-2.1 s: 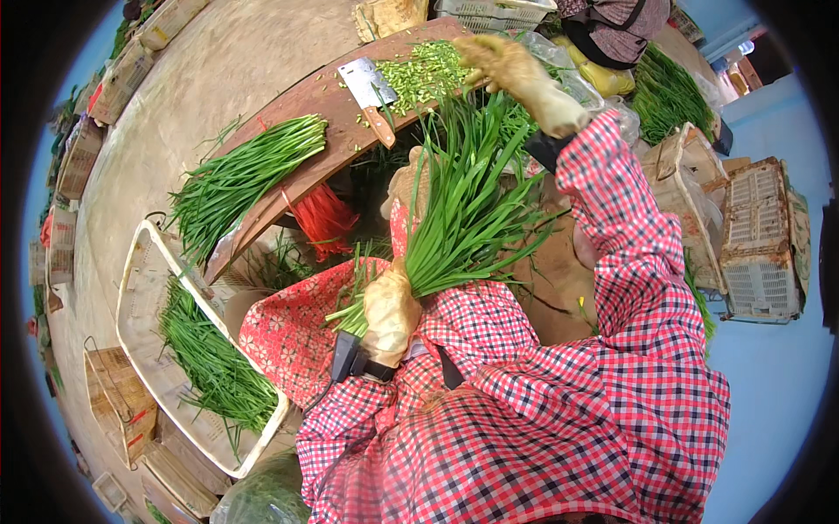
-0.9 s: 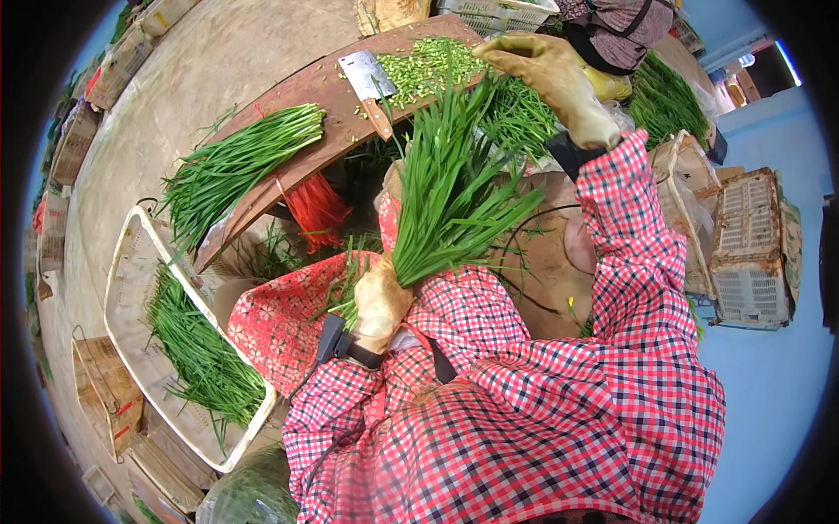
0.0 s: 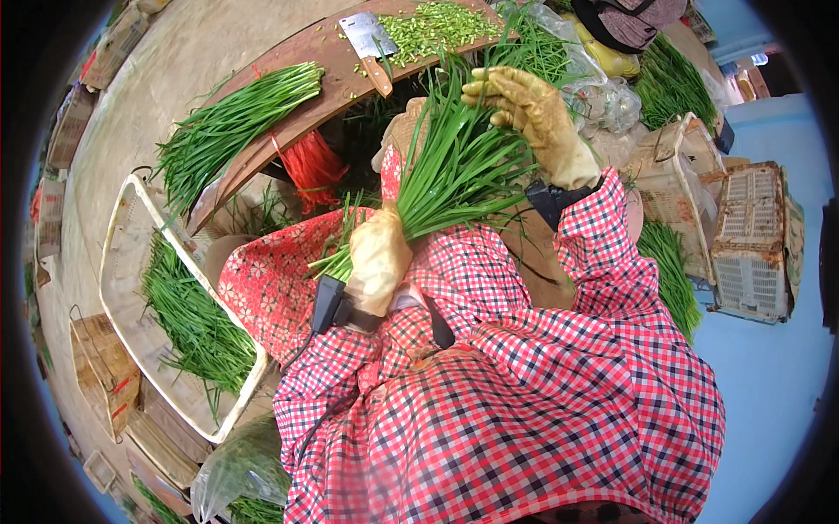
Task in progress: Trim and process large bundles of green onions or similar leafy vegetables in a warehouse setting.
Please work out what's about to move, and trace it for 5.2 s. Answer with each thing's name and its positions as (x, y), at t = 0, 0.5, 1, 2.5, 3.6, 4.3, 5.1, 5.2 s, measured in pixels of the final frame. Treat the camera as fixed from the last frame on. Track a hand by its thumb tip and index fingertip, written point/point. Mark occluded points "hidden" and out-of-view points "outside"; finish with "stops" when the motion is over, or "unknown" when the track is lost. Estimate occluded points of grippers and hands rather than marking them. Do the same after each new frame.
bunch of long green chives: (439, 183) (436, 186) (436, 186) (445, 192) (433, 202) (435, 205) (433, 215) (432, 213)
left hand: (393, 229)/(392, 204) (394, 230)/(392, 206) (395, 232)/(391, 212) (385, 223)/(381, 232) (398, 228)/(386, 216) (395, 225)/(392, 207) (400, 229)/(394, 193) (399, 227)/(392, 197)
right hand: (498, 69)/(477, 75) (462, 143)/(451, 141) (449, 163)/(442, 161) (422, 86)/(425, 93) (410, 162)/(388, 141) (398, 155)/(381, 147) (409, 196)/(389, 181) (409, 194)/(387, 181)

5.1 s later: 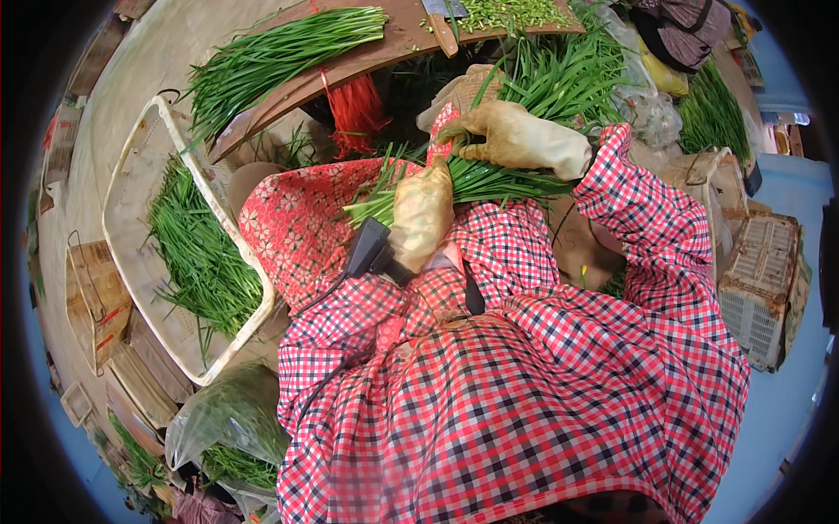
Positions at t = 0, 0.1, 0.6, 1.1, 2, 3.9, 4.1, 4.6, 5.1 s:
bunch of long green chives: (475, 181) (474, 178) (476, 183) (476, 182) (479, 169) (500, 155) (500, 151) (496, 152) (494, 155)
left hand: (439, 189)/(440, 151) (437, 187)/(437, 155) (436, 189)/(435, 169) (436, 188)/(436, 166) (431, 188)/(432, 156) (429, 172)/(415, 187) (432, 176)/(418, 184) (426, 197)/(423, 169) (431, 200)/(430, 163)
right hand: (461, 155)/(442, 136) (460, 153)/(439, 136) (452, 158)/(432, 154) (450, 151)/(429, 141) (446, 112)/(429, 115) (589, 42)/(575, 26) (546, 24)/(539, 16) (538, 32)/(529, 27) (560, 42)/(551, 33)

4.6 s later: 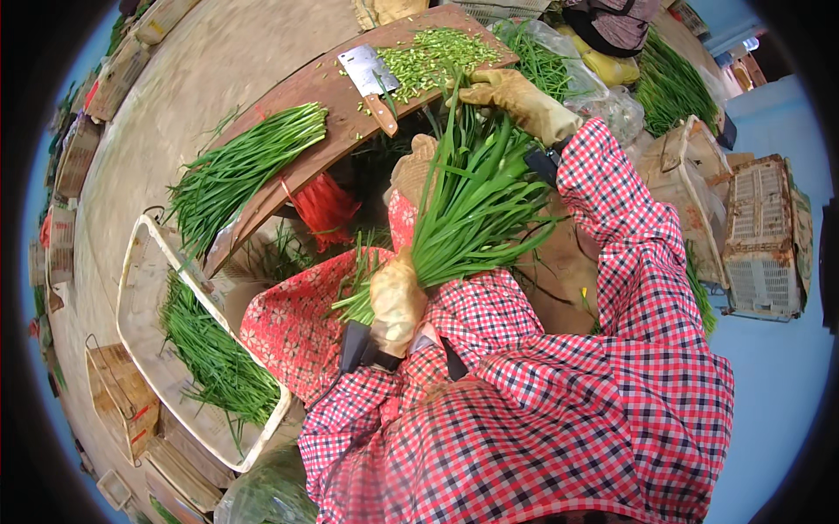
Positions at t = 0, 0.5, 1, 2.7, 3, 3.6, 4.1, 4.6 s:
bunch of long green chives: (456, 216) (455, 220) (457, 220) (457, 224) (455, 233) (455, 235) (459, 238) (458, 229)
left hand: (403, 275)/(393, 251) (408, 276)/(398, 244) (398, 272)/(388, 251) (409, 256)/(401, 275) (411, 253)/(401, 274) (407, 256)/(398, 268) (413, 255)/(403, 271) (407, 257)/(397, 269)
right hand: (456, 93)/(450, 88) (478, 98)/(469, 89) (500, 91)/(487, 82) (470, 126)/(455, 130) (465, 168)/(459, 165) (447, 169)/(442, 185) (439, 170)/(438, 188) (505, 109)/(489, 123)

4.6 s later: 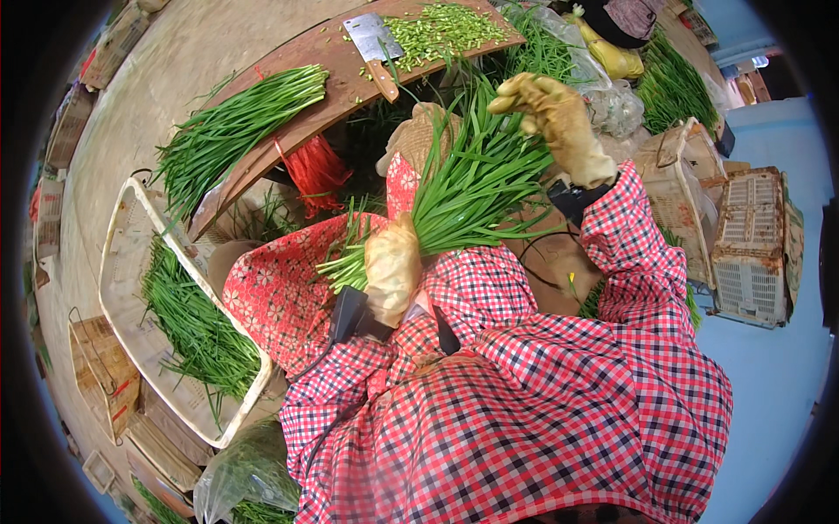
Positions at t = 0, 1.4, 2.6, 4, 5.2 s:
bunch of long green chives: (456, 199) (459, 200) (453, 210) (461, 198) (444, 212)
left hand: (402, 225)/(390, 237) (412, 222)/(403, 242) (408, 233)/(403, 233) (405, 227)/(400, 234) (404, 239)/(401, 217)
right hand: (520, 79)/(502, 92) (615, 19)/(611, 11) (438, 169)/(417, 151) (546, 138)/(548, 110) (440, 177)/(427, 167)

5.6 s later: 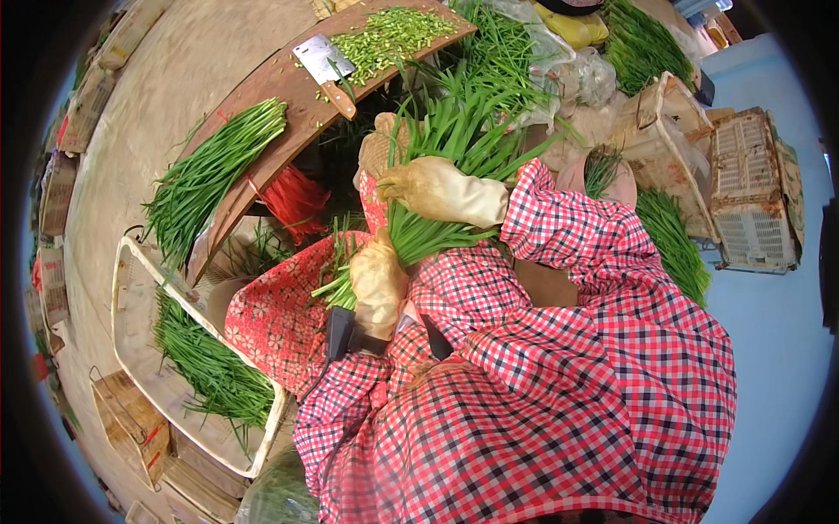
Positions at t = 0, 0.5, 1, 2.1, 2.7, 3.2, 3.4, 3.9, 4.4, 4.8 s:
bunch of long green chives: (426, 223) (425, 180) (409, 165) (323, 102) (308, 28) (308, 31) (317, 23) (323, 23) (360, 48) (310, 13)
left hand: (383, 253)/(376, 233) (400, 258)/(388, 229) (393, 257)/(393, 234) (296, 147)/(347, 127) (284, 61)/(325, 37) (297, 61)/(324, 42) (293, 65)/(313, 42) (316, 59)/(328, 32) (305, 34)/(314, 6) (291, 27)/(301, 1)
right hand: (386, 194)/(372, 191) (521, 52)/(516, 36) (489, 217)/(495, 189) (330, 63)/(308, 69) (298, 42)/(295, 10) (308, 34)/(297, 4) (307, 27)/(299, 13) (327, 33)/(317, 21) (379, 217)/(372, 195) (369, 34)/(367, 18)

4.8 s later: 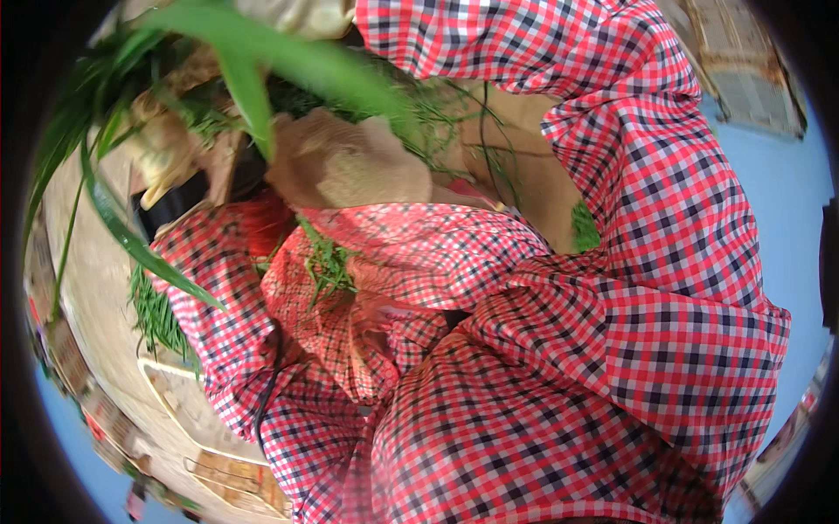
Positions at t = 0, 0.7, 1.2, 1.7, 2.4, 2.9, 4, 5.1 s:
bunch of long green chives: (164, 72) (121, 132) (143, 100) (134, 94) (145, 110) (128, 88) (133, 77) (148, 48)
left hand: (161, 90)/(155, 61) (107, 135)/(101, 109) (111, 143)/(102, 116) (153, 99)/(152, 59) (167, 127)/(149, 80) (145, 95)/(144, 67) (184, 65)/(168, 61) (96, 172)/(93, 149)
right hand: (230, 55)/(223, 36) (501, 191)/(499, 182) (476, 220)/(473, 212) (457, 223)/(455, 214) (453, 243)/(453, 235) (250, 92)/outside (95, 138)/(102, 93) unknown

